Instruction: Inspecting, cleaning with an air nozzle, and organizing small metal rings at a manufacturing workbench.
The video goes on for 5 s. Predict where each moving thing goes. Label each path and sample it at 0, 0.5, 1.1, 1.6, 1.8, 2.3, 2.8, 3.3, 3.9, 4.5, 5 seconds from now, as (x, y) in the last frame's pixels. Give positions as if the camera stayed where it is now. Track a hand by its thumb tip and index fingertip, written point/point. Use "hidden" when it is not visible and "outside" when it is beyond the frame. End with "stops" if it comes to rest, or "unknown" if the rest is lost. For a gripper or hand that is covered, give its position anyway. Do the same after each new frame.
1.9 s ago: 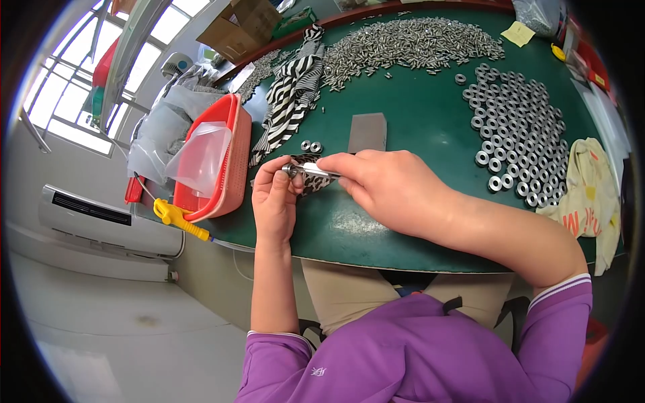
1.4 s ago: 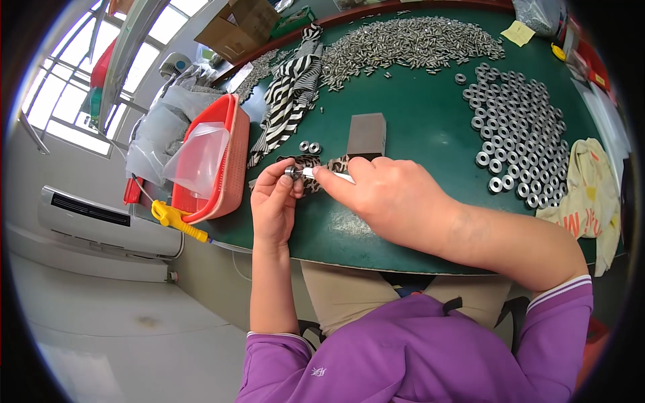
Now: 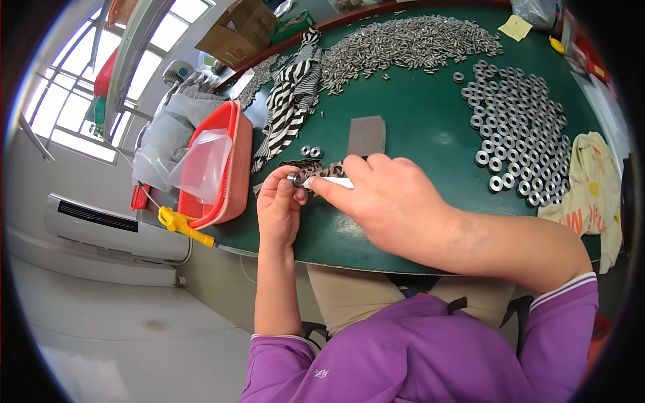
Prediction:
small metal ring: (294, 179) (294, 178) (299, 180) (300, 180) (298, 180) (276, 168) (228, 233) (220, 274) (196, 315) (205, 318) (204, 312)
white utility knife: (343, 183) (340, 184) (344, 179) (344, 182) (345, 180) (403, 98) (408, 106) (412, 114) stops
yellow air blow gun: (183, 226) (183, 226) (183, 226) (183, 226) (183, 226) (183, 226) (183, 226) (183, 226) (199, 288) (237, 310) (240, 306)
left hand: (285, 179)/(293, 168) (281, 176)/(294, 167) (283, 175)/(298, 169) (285, 175)/(297, 168) (282, 174)/(297, 169) (265, 175)/(267, 161) (219, 240)/(221, 226) (217, 280)/(211, 270) (201, 312)/(178, 322) (209, 316)/(187, 323) (203, 316)/(192, 313)
right hand: (362, 203)/(323, 181) (360, 200)/(327, 183) (355, 195)/(332, 181) (358, 200)/(327, 186) (363, 196)/(327, 184) (422, 116)/(387, 88) (375, 140)/(339, 123) (201, 240)/(182, 209) (211, 300)/(209, 285) (248, 319)/(251, 304) (249, 317)/(255, 301)

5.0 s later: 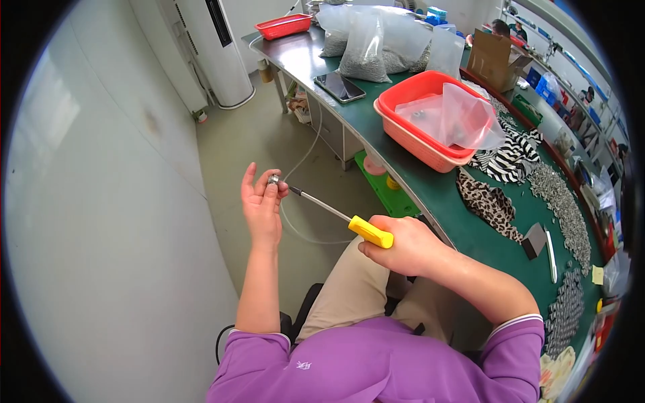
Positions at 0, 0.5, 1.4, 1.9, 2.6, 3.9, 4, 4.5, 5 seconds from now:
small metal ring: (274, 179) (272, 174) (329, 200) (411, 197) hidden hidden hidden (473, 207) (475, 168)
yellow air blow gun: (371, 232) (369, 233) (401, 107) (406, 113) stops
leopard-print cloth: (489, 204) (489, 204) (489, 204) (468, 197) (460, 203) (474, 181) (469, 205) (481, 195) (471, 208)
left hand: (273, 183)/(255, 164) (265, 180)/(274, 167) (333, 204)/(317, 180) (414, 204)/(392, 158) (464, 213)/(468, 162) (453, 178)/(460, 172) (458, 185)/(470, 183) (466, 201)/(475, 205) (459, 202)/(467, 197)
right hand: (364, 249)/(375, 239) (365, 250)/(377, 242) (386, 80)/(405, 94) (476, 183)/(480, 170) (475, 217)/(478, 209) (487, 206)/(493, 191) (481, 212)/(483, 199) (489, 194)/(490, 189) (474, 212)/(478, 203)

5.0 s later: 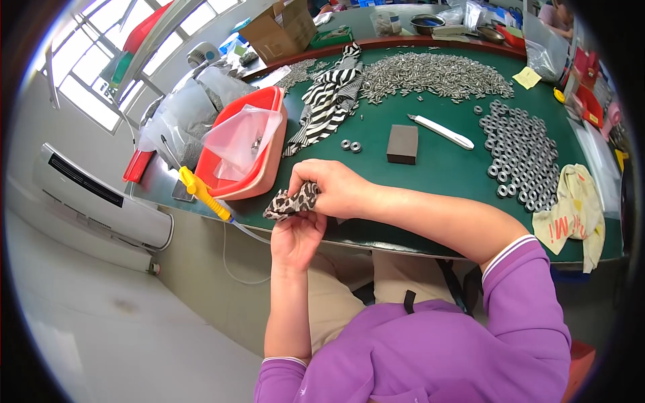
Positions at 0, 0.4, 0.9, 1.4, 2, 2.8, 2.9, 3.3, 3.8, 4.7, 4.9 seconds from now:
small metal ring: (268, 172) (242, 153) hidden hidden hidden hidden hidden hidden hidden hidden hidden
small metal ring: (346, 144) (346, 144) (346, 144) (343, 143) (316, 83) (353, 102) (354, 102) hidden hidden hidden hidden
leopard-print cloth: (295, 203) (317, 175) (328, 187) (336, 182) (341, 166) (356, 172) stops
gray sanding block: (402, 144) (402, 144) (402, 144) (402, 144) (402, 144) (409, 109) (408, 101) (382, 100) (389, 97) (384, 101) (374, 128)
left hand: (288, 204)/(295, 191) (240, 158)/(232, 148) (257, 134)/(257, 131) (333, 155)/(340, 137) (305, 90)/(304, 78) (344, 109)/(346, 98) (346, 110)/(348, 99) (366, 123)/(369, 115) (363, 123)/(367, 113) stops
right hand: (303, 200)/(297, 192) (330, 167)/(310, 162) (316, 218)/(310, 211) (312, 219)/(308, 212) (326, 178)/(327, 171) (414, 136)/(407, 108) (414, 124)/(410, 94) (396, 127)/(388, 87) (399, 126)/(393, 87) (396, 128)/(385, 93) (390, 143)/(375, 107)

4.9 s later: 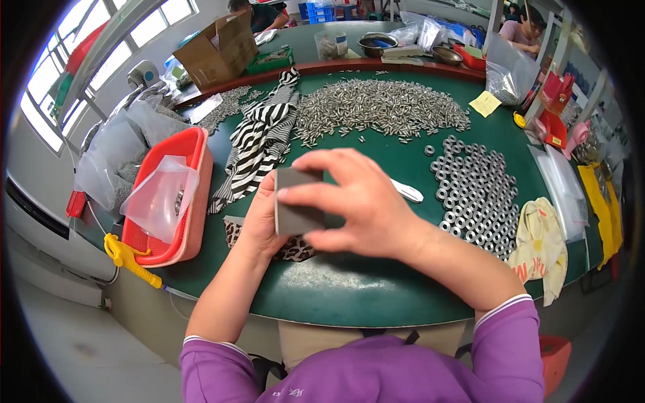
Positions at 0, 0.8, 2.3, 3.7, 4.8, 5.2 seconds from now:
gray sanding block: (299, 201) (310, 177) (303, 196) (313, 166) (299, 194) (300, 195)
right hand: (321, 215)/(301, 175) (331, 195)/(317, 159) (324, 215)/(301, 182) (331, 191)/(321, 155) (319, 214)/(310, 181) (317, 218)/(306, 184)

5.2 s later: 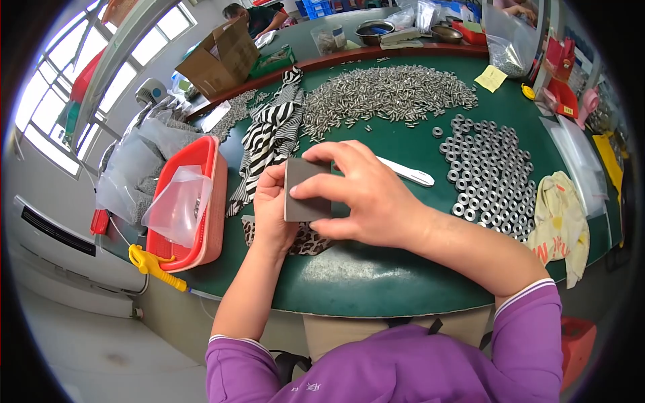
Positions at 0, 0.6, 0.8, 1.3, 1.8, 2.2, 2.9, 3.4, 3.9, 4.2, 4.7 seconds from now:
white utility knife: (402, 170) (402, 170) (402, 170) (402, 170) (402, 170) (402, 170) (402, 170) (402, 170) (402, 170) (394, 168) (385, 165)
gray sanding block: (308, 189) (348, 129) (313, 173) (313, 176) (355, 126) (352, 125) (334, 138) (309, 190) (322, 154) (353, 130) (345, 197)
left hand: (294, 180)/(291, 165) (297, 180)/(297, 164) (293, 179)/(293, 164) (297, 178)/(297, 165) (294, 177)/(296, 164) (294, 178)/(295, 165) (292, 177)/(295, 159) (298, 177)/(305, 161) (297, 181)/(305, 163) (289, 177)/(293, 157) (291, 178)/(290, 159)
right hand: (326, 211)/(310, 179) (352, 155)/(349, 125) (329, 201)/(315, 169) (326, 206)/(312, 174) (350, 155)/(346, 125) (351, 158)/(339, 122) (344, 168)/(331, 131) (328, 206)/(306, 171) (341, 178)/(325, 145) (359, 157)/(347, 122) (377, 177)/(373, 147)

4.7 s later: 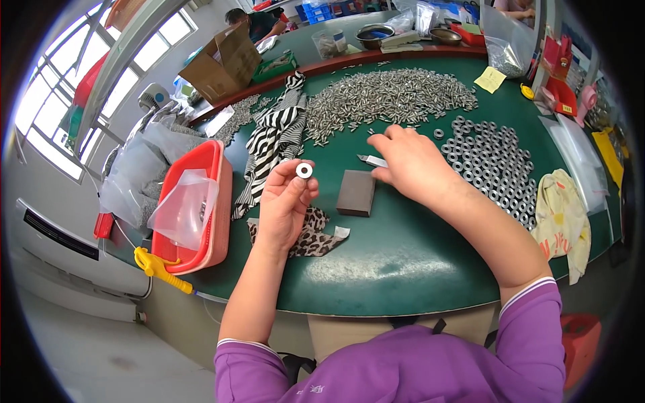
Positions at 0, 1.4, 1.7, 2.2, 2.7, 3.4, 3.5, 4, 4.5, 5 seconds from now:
small metal ring: (303, 171) (302, 173) (305, 175) (307, 178) stops
white utility knife: (391, 166) (350, 174) (363, 167) (363, 162) (365, 166) (359, 175) (365, 171) (364, 165) (360, 173) (366, 168)
left hand: (299, 179)/(298, 161) (305, 183)/(293, 166) (302, 182)/(298, 164) (298, 177)/(310, 166) (298, 172)/(311, 171) (298, 174)/(303, 164) (297, 173)/(305, 166) (294, 171)/(312, 177) (306, 175)/(310, 163) (295, 171)/(311, 167)
right hand: (383, 179)/(379, 149) (351, 182)/(323, 173) (349, 179)/(326, 174) (355, 182)/(325, 173) (353, 186)/(325, 177) (352, 180)/(327, 173) (351, 181)/(328, 173) (352, 187)/(324, 181) (349, 181)/(329, 173) (351, 183)/(327, 174)

